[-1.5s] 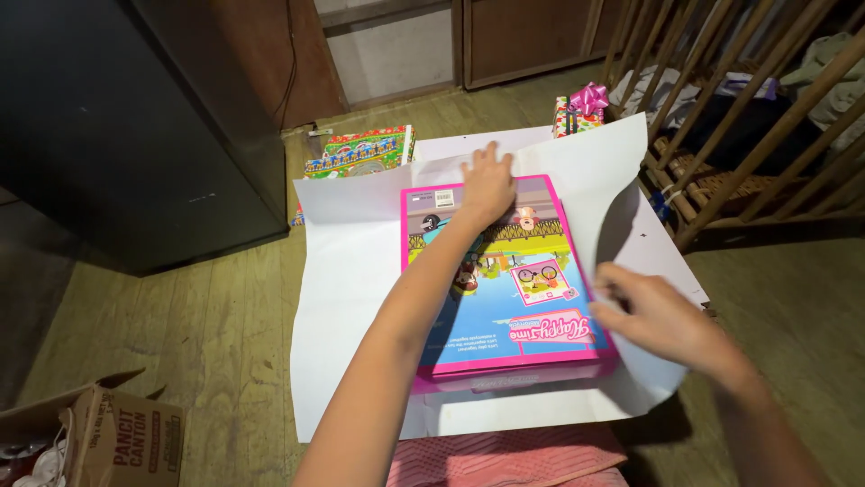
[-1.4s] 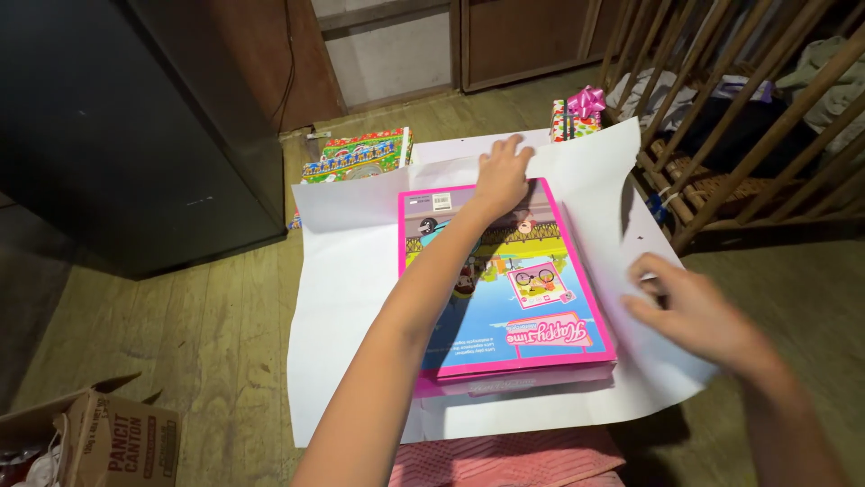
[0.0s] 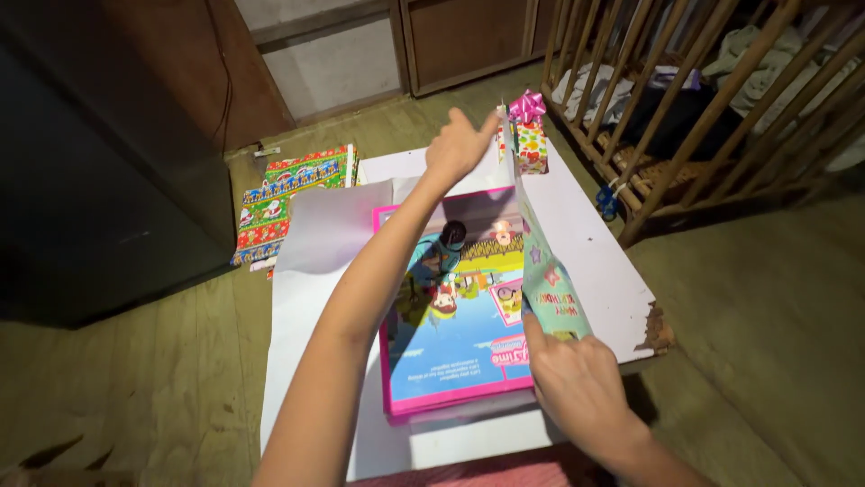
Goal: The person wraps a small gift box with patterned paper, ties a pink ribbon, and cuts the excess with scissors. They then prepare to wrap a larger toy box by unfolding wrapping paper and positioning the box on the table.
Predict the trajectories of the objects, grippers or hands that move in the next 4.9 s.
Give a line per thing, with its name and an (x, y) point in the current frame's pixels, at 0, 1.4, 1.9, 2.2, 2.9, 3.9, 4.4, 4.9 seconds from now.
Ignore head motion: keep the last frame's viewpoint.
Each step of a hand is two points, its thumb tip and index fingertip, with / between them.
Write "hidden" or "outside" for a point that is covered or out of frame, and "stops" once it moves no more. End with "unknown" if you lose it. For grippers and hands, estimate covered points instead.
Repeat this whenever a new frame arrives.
mint green birthday wrapping paper: (324, 277) (331, 288) (309, 291) (330, 323) (406, 337) (405, 338) (403, 309) (401, 280)
left hand: (495, 121)/(462, 126) (460, 187)/(456, 195) (377, 200)/(373, 202) (288, 300)/(259, 307) (430, 266)/(428, 261) (383, 251)/(374, 241) (350, 148)/(340, 143) (398, 120)/(388, 116)
right hand: (539, 357)/(527, 309) (641, 406)/(628, 371) (480, 263)/(474, 229) (481, 253)/(474, 222) (481, 260)/(472, 229) (416, 260)/(427, 257) (415, 257)/(431, 260) (419, 241)/(436, 260)

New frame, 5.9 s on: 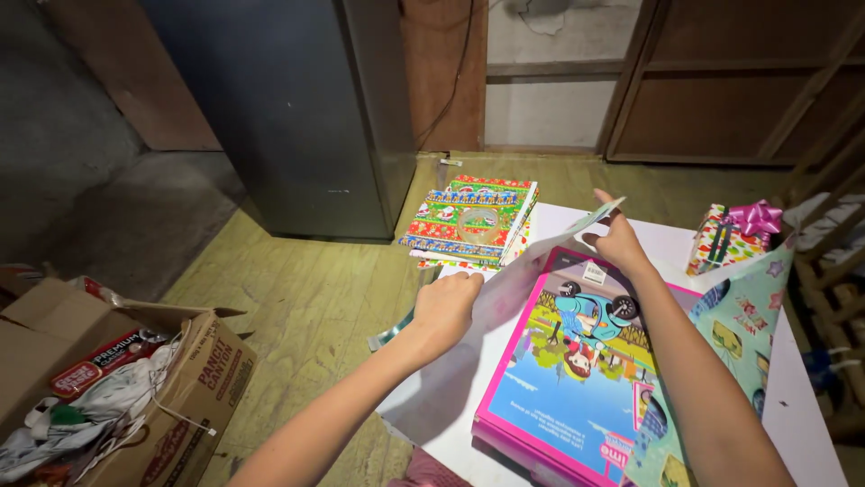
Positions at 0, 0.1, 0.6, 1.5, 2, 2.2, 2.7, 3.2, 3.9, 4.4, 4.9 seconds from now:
mint green birthday wrapping paper: (493, 318) (492, 320) (500, 317) (543, 312) (546, 324) (543, 339) (560, 324) (548, 325) (535, 371) (528, 357) (529, 359)
left hand: (460, 302)/(470, 291) (463, 301)/(469, 292) (473, 336)/(476, 321) (543, 392)/(551, 376) (562, 385)/(560, 371) (589, 363)/(591, 313) (640, 424)/(667, 367) (634, 422)/(659, 391) (594, 347)/(627, 299) (577, 321)/(553, 261) (583, 329)/(568, 277)
right hand: (582, 239)/(591, 199) (576, 233)/(578, 206) (582, 209)/(580, 204) (604, 196)/(623, 162) (618, 200)/(632, 177) (615, 209)/(630, 188) (703, 164)/(691, 161) (796, 252)/(793, 244) (814, 373)/(834, 354) (690, 349)/(734, 332) (671, 323)/(730, 288)

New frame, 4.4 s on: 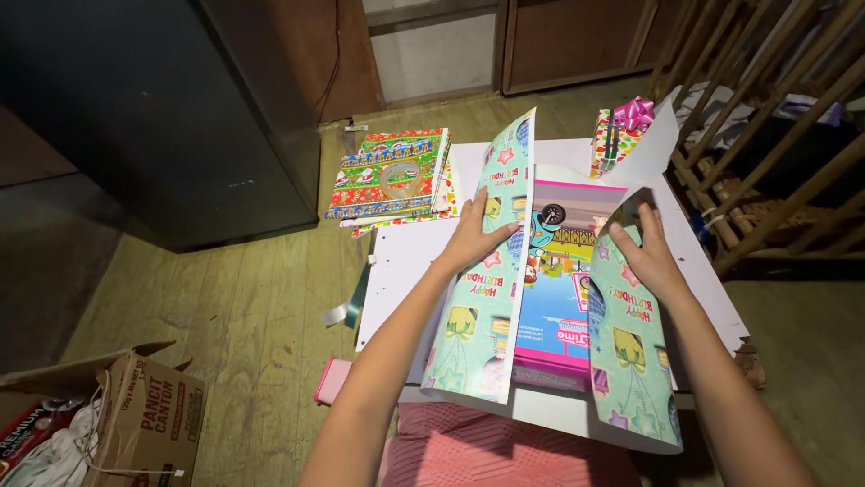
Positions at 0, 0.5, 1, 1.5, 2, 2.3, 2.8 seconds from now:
mint green birthday wrapping paper: (487, 277) (488, 278) (498, 273) (504, 281) (473, 277) (433, 270) (418, 262)
left hand: (520, 231)/(486, 185) (526, 237)/(502, 196) (534, 228)/(514, 193) (545, 227)/(532, 194) (531, 245)/(519, 182) (430, 189)/(444, 145) (500, 239)/(486, 244)
right hand: (614, 227)/(644, 203) (595, 208)/(634, 164) (575, 222)/(611, 175) (574, 221)/(607, 176) (666, 162)/(699, 135) (689, 197)/(699, 181) (633, 237)/(630, 269)

